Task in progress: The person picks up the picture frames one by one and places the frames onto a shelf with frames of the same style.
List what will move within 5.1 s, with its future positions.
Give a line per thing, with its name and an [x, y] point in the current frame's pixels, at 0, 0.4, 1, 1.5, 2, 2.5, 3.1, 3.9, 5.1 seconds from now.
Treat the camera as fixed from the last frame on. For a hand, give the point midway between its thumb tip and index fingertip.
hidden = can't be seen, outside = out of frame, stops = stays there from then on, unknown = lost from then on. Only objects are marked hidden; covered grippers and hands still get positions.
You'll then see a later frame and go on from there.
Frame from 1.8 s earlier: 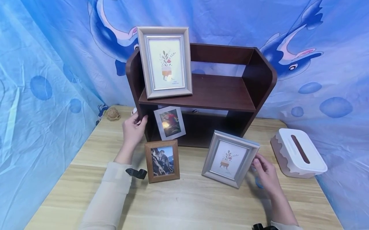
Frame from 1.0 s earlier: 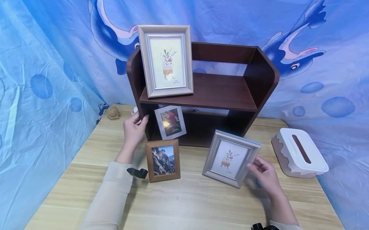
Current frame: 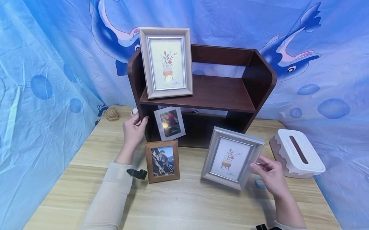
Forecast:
large silver picture frame with plant print: [232, 158] [238, 151] [245, 121] [244, 83] [242, 67] [239, 65] stops
right hand: [249, 162] [260, 153] [276, 120] [274, 76] [264, 59] [255, 58] [251, 62] [248, 84] [250, 87]

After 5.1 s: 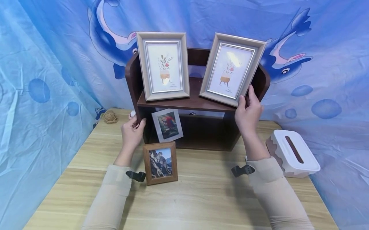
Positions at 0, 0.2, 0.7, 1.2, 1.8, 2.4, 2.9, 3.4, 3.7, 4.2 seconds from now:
left hand: [139, 118] [139, 118] [139, 118] [139, 118] [139, 118] [139, 118] [138, 117] [133, 125] [132, 132] [137, 142]
right hand: [245, 88] [244, 88] [244, 91] [250, 95] [257, 103] [256, 114] [251, 119] [247, 121] [244, 121] [237, 124]

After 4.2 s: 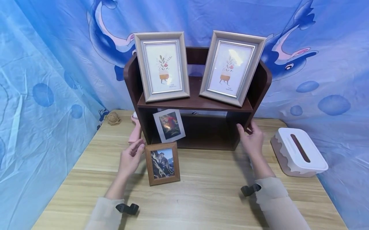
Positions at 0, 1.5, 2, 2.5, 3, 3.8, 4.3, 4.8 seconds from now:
small brown wooden frame with mountain photo: [163, 164] [163, 163] [163, 164] [169, 161] [181, 157] [193, 147] [197, 141] [202, 135]
left hand: [138, 142] [147, 166] [147, 168] [152, 164] [164, 157] [177, 147] [182, 141] [188, 135]

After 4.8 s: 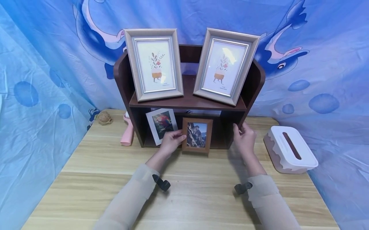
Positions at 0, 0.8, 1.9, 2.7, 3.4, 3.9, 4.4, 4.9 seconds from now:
small brown wooden frame with mountain photo: [197, 135] [202, 129] [206, 126] stops
left hand: [182, 134] [188, 127] [192, 123] [190, 128] [190, 129] [190, 130] [190, 131] [182, 134]

